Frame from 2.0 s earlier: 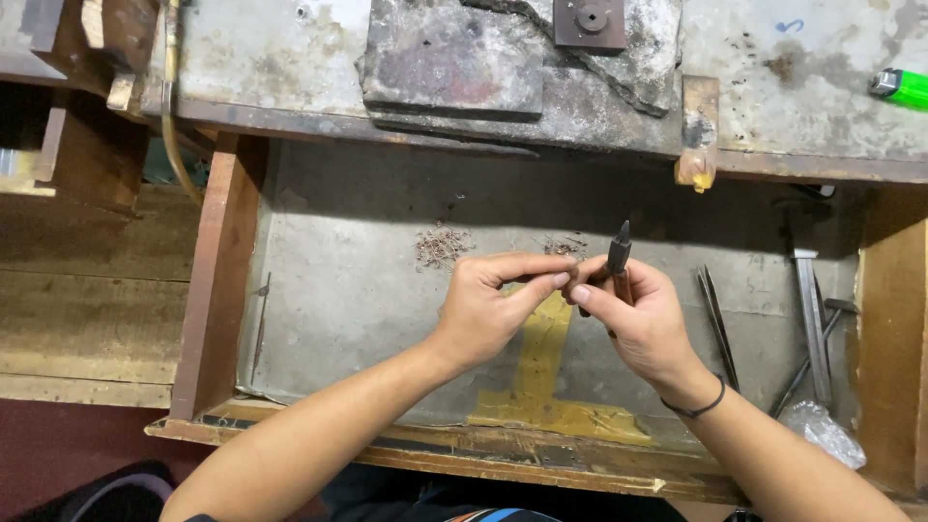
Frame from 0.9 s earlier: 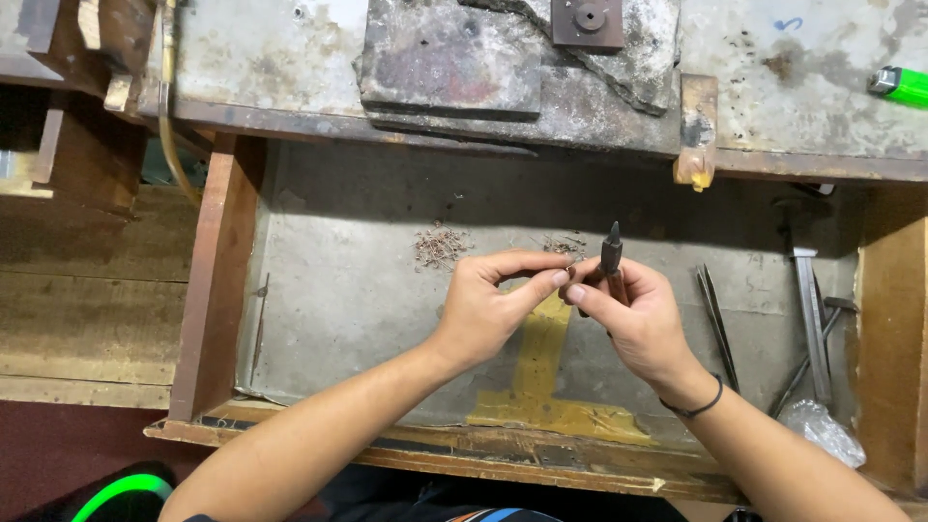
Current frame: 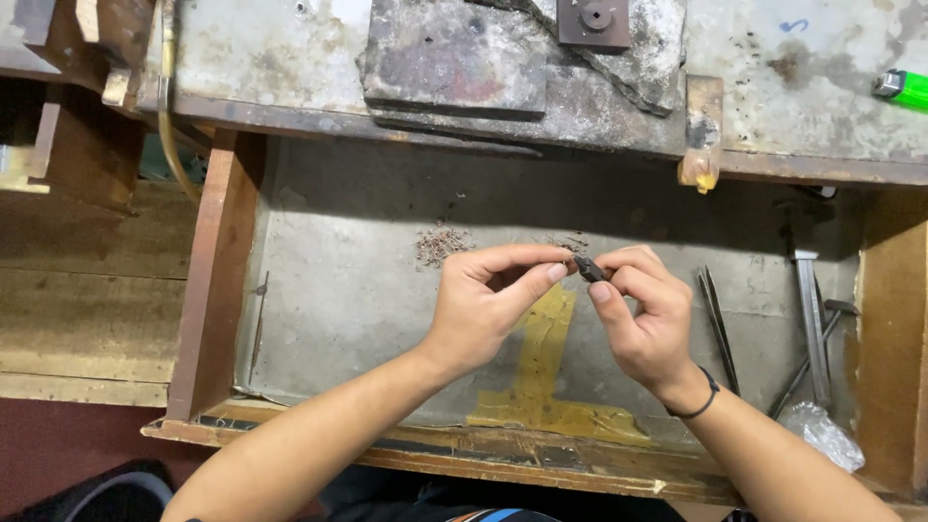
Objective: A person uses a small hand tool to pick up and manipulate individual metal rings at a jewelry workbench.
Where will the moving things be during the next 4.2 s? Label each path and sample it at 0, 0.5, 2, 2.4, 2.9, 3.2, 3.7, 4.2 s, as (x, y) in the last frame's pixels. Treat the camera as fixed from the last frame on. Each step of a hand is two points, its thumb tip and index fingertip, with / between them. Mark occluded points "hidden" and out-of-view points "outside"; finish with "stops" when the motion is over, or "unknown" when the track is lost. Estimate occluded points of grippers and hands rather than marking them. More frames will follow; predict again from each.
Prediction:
small dark pliers: (596, 276) (594, 273) (585, 297) (585, 298) (585, 300) (587, 300) (581, 291) (585, 287)
right hand: (594, 277)/(610, 315) (591, 272)/(607, 318) (608, 290)/(578, 339) (607, 290)/(579, 343) (609, 292)/(570, 347) (608, 290)/(599, 349) (602, 287)/(593, 336) (592, 288)/(588, 329)

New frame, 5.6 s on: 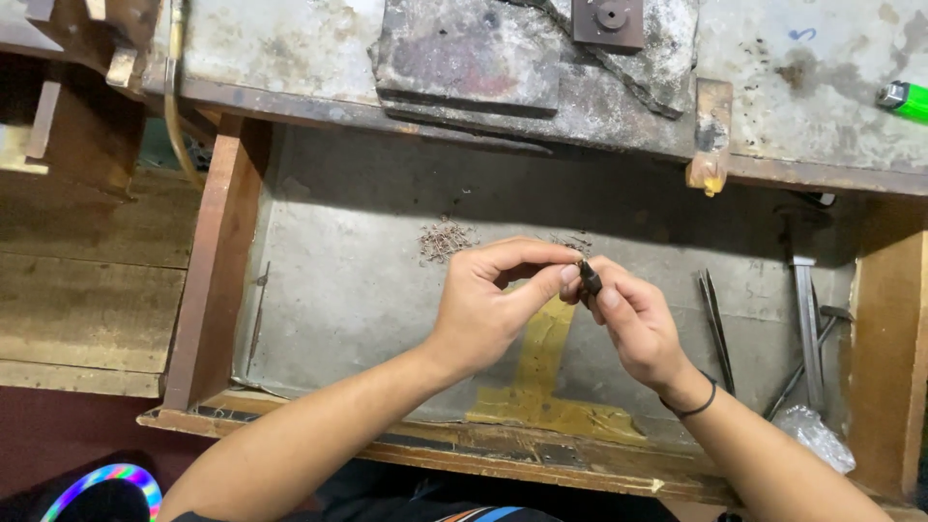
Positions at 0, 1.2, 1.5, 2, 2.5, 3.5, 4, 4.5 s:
small dark pliers: (592, 284) (594, 293) (595, 293) (594, 287) (593, 294) (602, 330) (600, 332) (597, 321)
tiny metal ring piece: (577, 262) (586, 267) (584, 268) (582, 264) (583, 270) (593, 310) stops
left hand: (574, 271)/(580, 257) (575, 276)/(581, 257) (575, 275)/(581, 259) (577, 278)/(578, 257) (574, 279)/(583, 263) (585, 312)/(601, 295) (583, 313)/(601, 297) (577, 299)/(594, 285)
right hand: (604, 289)/(601, 329) (611, 294)/(592, 337) (610, 292)/(590, 335) (604, 290)/(603, 334) (613, 303)/(575, 334) (618, 329)/(637, 355) (612, 328)/(594, 369) (606, 324)/(600, 363)

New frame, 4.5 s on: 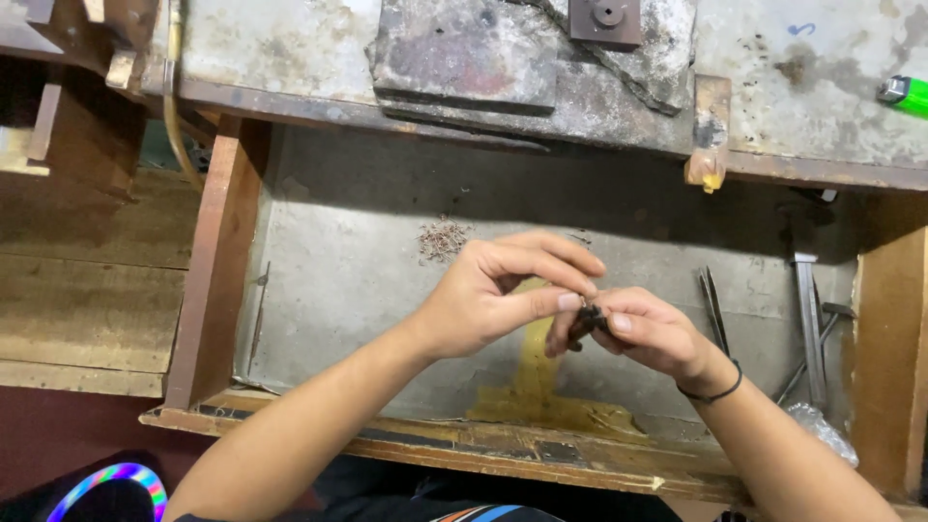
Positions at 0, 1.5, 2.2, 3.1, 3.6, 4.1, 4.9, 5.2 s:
small dark pliers: (592, 319) (585, 262) (598, 273) (581, 259) (599, 240) (591, 249) (595, 261) (593, 257)
tiny metal ring piece: (587, 303) (561, 241) hidden hidden hidden hidden hidden hidden
left hand: (572, 297)/(588, 284) (551, 237)/(556, 214) (449, 230)/(456, 230) (458, 236)/(466, 236) (466, 240)/(470, 240) (469, 240)/(472, 238) (542, 236)/(549, 221) (542, 239)/(551, 220)
right hand: (601, 322)/(596, 362) (599, 266)/(620, 313) (584, 290)/(618, 302) (562, 280)/(582, 293) (586, 267)/(601, 283) (582, 268)/(606, 283) (597, 265)/(610, 291) (595, 263)/(609, 290)

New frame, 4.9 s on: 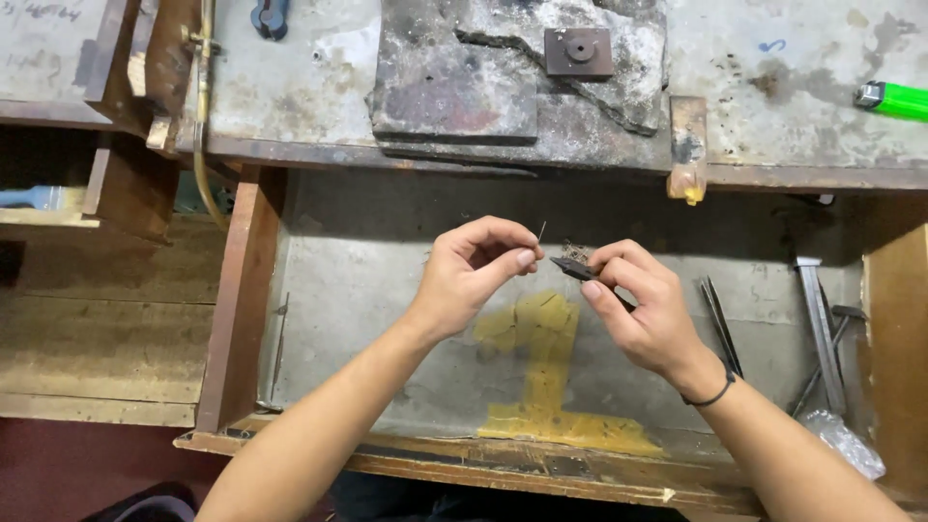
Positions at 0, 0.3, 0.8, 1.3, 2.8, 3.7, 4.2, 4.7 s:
tiny metal ring piece: (539, 238) (546, 241) (554, 249) (551, 256) (545, 260) (545, 265) (552, 259) (552, 260)
left hand: (532, 254)/(539, 239) (533, 256)/(541, 237) (538, 261)/(548, 245) (544, 265)/(544, 247) (542, 266)/(537, 253) (539, 267)/(535, 254) (549, 267)/(551, 246) (550, 269)/(551, 246)

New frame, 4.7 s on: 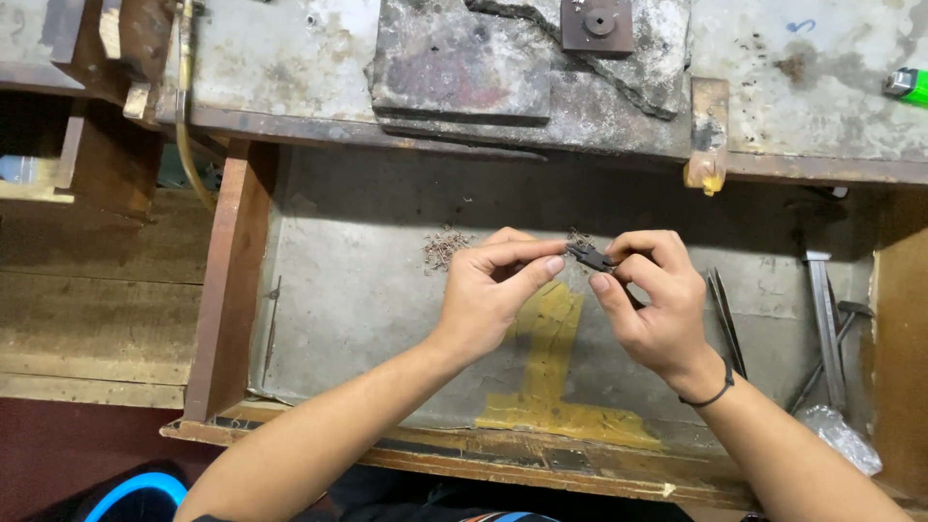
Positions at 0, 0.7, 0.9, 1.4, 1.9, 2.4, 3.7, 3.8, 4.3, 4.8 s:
small dark pliers: (599, 262) (599, 265) (600, 265) (608, 265) (626, 262) (634, 258) (597, 275) stops
tiny metal ring piece: (566, 252) (565, 255) (566, 255) (579, 250) (588, 268) (574, 265) stops
left hand: (563, 262)/(565, 237) (565, 265)/(567, 240) (565, 267)/(565, 240) (571, 276)/(569, 237) (572, 290)/(592, 239) (569, 272)/(573, 255) (566, 267)/(568, 248) stops
right hand: (598, 267)/(616, 290) (596, 270)/(614, 297) (597, 269)/(615, 297) (602, 273)/(622, 293) (592, 276)/(593, 273) (589, 271)/(591, 270) (599, 278)/(618, 313) (600, 278)/(618, 313) (595, 276)/(614, 316) (595, 272)/(613, 318)

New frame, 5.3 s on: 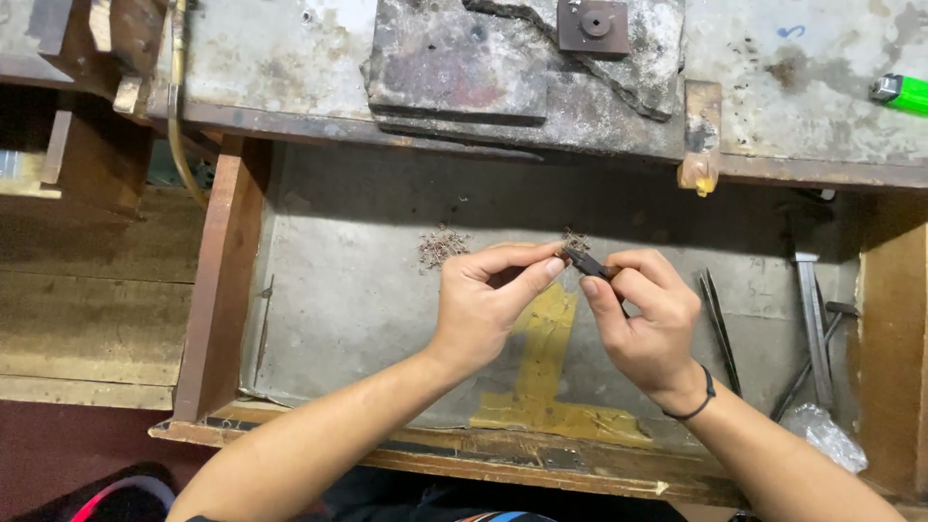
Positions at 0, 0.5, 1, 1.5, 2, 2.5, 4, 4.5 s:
small dark pliers: (593, 268) (578, 285) (584, 294) (585, 294) (585, 293) (584, 285) (588, 286) (585, 296)
tiny metal ring piece: (561, 257) (562, 258) (567, 261) (568, 262) (569, 262) (562, 259) (564, 265) (572, 273)
left hand: (560, 267)/(558, 244) (559, 264)/(565, 245) (558, 263)/(565, 245) (560, 266)/(566, 248) (560, 264)/(565, 246) (557, 267)/(561, 248) (558, 274)/(563, 260) (563, 276)/(570, 262)
right hand: (592, 270)/(611, 311) (593, 284)/(568, 321) (603, 291)/(598, 333) (606, 286)/(611, 332) (604, 289)/(604, 333) (595, 288)/(603, 330) (596, 290)/(602, 332) (599, 297)/(572, 339)

